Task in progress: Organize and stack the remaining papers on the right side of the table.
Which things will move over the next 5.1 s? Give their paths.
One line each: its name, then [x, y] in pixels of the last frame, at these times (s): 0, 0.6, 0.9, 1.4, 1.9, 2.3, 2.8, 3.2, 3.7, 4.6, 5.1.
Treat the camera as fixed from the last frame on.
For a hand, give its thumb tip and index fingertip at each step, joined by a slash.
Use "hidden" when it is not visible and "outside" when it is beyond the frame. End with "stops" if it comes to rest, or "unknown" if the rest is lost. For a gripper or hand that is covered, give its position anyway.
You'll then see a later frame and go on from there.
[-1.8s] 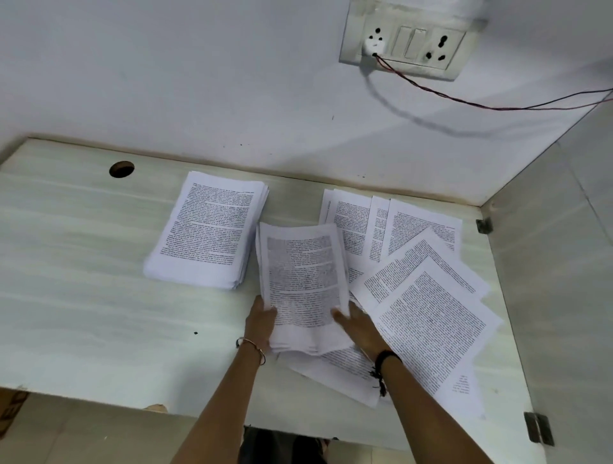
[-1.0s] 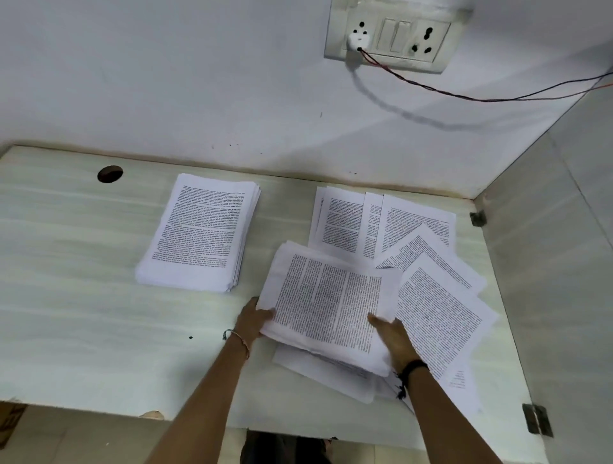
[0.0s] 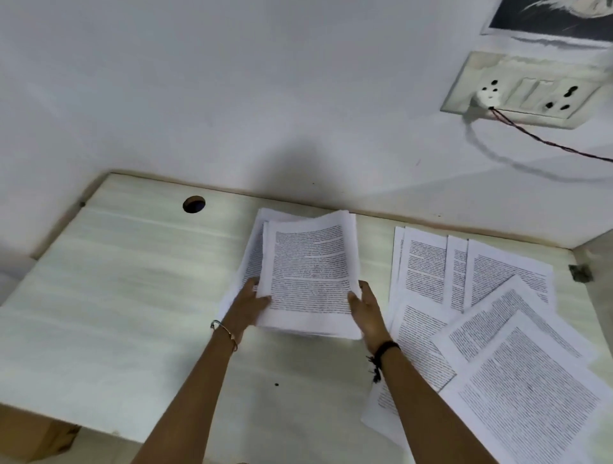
small bundle of printed papers: [308, 274] [289, 269] hidden hidden hidden hidden hidden hidden hidden hidden hidden
loose printed sheets: [498, 349] [498, 349] [498, 349] [467, 361] [477, 368] [446, 352] [431, 351] [423, 358] [395, 365] [434, 328] [443, 300]
left hand: [274, 295]/[267, 281] [254, 293]/[250, 277] [319, 309]/[322, 295] [442, 355]/[431, 333] [467, 379]/[452, 374] [470, 343]/[434, 334] [433, 358]/[430, 366] [439, 373]/[425, 366] [384, 387]/[352, 376] [455, 338]/[435, 313] [420, 287]/[398, 285]
right hand: [350, 292]/[359, 280] [327, 300]/[336, 284] [392, 325]/[391, 317] [535, 422]/[592, 444] [595, 391]/[593, 390] [545, 366]/[549, 357] [525, 370]/[525, 356] [518, 373]/[517, 356] [521, 387]/[537, 382] [515, 348]/[511, 335] [525, 321]/[554, 305]

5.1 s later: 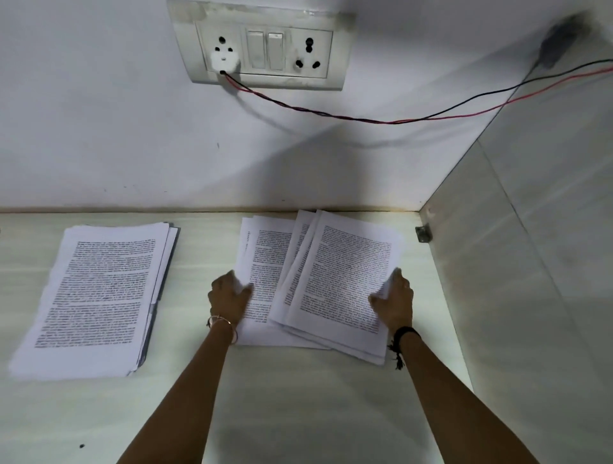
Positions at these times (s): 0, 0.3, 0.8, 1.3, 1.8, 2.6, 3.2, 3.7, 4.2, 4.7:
loose printed sheets: [326, 282] [296, 288] [282, 302] [297, 336] [287, 310] [308, 350] [306, 342] [305, 343] [251, 346] [94, 298]
left hand: [258, 284]/[241, 286] [268, 280]/[251, 280] [275, 326]/[263, 314] [238, 350]/[234, 337] [277, 379]/[272, 362] [247, 330]/[245, 304] [250, 298]/[237, 275] [264, 354]/[257, 337] [191, 366]/[197, 338] [20, 319]/[32, 291]
right hand: [370, 295]/[396, 272] [328, 292]/[344, 260] [335, 315]/[343, 318] [344, 328]/[358, 315] [335, 325]/[330, 318] [350, 317]/[351, 304] [339, 300]/[337, 280] [351, 327]/[351, 313] [290, 342]/[295, 320] [146, 295]/[156, 273]

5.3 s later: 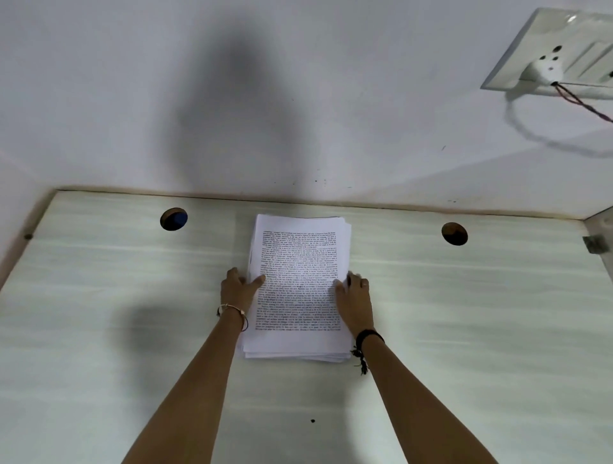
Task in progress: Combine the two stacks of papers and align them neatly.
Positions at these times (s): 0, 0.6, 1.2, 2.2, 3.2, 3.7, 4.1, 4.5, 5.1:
thick stack of printed papers: [298, 287] [307, 274] [338, 248] [360, 274] [355, 264] [354, 257] [357, 260] [360, 267] [371, 282]
left hand: [267, 277]/[237, 271] [287, 274]/[287, 258] [303, 260]/[296, 244] [331, 276]/[311, 249] [314, 277]/[307, 281] [318, 280]/[307, 268] [327, 287]/[316, 273] [320, 229]/[322, 216] [335, 269]/[321, 246]
right hand: [337, 283]/[345, 278] [336, 271]/[357, 256] [374, 253]/[386, 265] [450, 209]/[444, 207] [386, 273]/[406, 292] [375, 283]/[387, 266] [381, 280]/[387, 278] [399, 257]/[428, 267] [433, 241]/[449, 236]

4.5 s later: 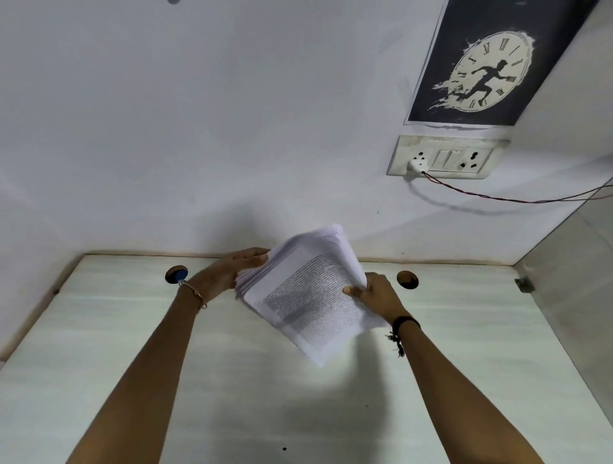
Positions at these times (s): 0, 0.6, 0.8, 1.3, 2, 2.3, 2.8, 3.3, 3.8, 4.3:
thick stack of printed papers: [308, 293] [314, 302] [315, 301] [316, 292] [313, 304] [316, 308] [314, 304] [310, 306] [309, 303] [307, 317]
left hand: [271, 260]/[279, 257] [281, 286]/[281, 279] [270, 290]/[274, 281] [275, 307]/[276, 300] [276, 324]/[270, 313] [277, 322]/[269, 308] [276, 317]/[271, 302] [278, 310]/[262, 293] [277, 312]/[274, 303] [271, 298]/[272, 296]
right hand: [343, 289]/[362, 295] [358, 272]/[372, 270] [380, 269]/[373, 268] [362, 282]/[361, 285] [349, 314]/[350, 302] [351, 316]/[356, 300] [361, 269]/[355, 271] [306, 273]/[313, 274] [294, 298]/[287, 291] [303, 303]/[306, 274]

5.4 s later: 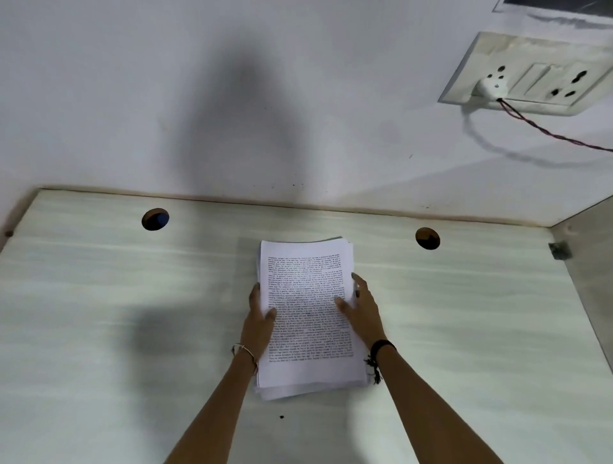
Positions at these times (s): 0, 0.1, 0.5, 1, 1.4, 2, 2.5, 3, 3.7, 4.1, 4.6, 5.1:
thick stack of printed papers: [308, 315] [309, 314] [307, 314] [306, 313] [306, 310] [307, 310] [307, 310] [306, 314] [318, 237] [319, 253] [309, 274] [326, 266]
left hand: [278, 307]/[259, 285] [276, 308]/[260, 284] [271, 315]/[258, 282] [276, 304]/[259, 280] [282, 291]/[257, 277] [278, 287]/[256, 276] [272, 296]/[255, 273] [285, 304]/[283, 292] [294, 252]/[270, 227] [286, 254]/[282, 253] [281, 261]/[290, 231] [277, 242]/[278, 232]
right hand: [330, 295]/[351, 275] [336, 292]/[350, 274] [332, 284]/[342, 272] [341, 285]/[347, 276] [344, 277]/[347, 268] [345, 276]/[348, 265] [341, 277]/[347, 267] [344, 290]/[350, 289] [347, 243]/[353, 246] [348, 249]/[366, 272] [348, 257]/[373, 264] [410, 226]/[417, 241]

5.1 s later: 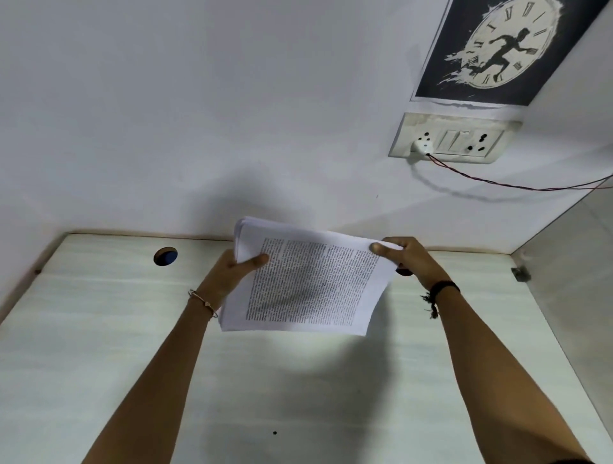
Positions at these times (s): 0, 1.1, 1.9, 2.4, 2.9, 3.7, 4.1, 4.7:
thick stack of printed papers: [306, 279] [305, 288] [326, 284] [323, 261] [323, 276] [318, 281] stops
left hand: [267, 259]/[269, 255] [267, 302]/[259, 288] [281, 281]/[286, 262] [299, 248]/[297, 243] [306, 289]/[295, 280] [293, 294]/[284, 284] [290, 287]/[283, 281] [298, 264]/[289, 267]
right hand: [370, 246]/[377, 258] [340, 304]/[344, 294] [353, 259]/[372, 255] [364, 254]/[363, 254] [334, 300]/[346, 302] [340, 293]/[346, 293] [336, 297]/[358, 308] [348, 269]/[363, 269]

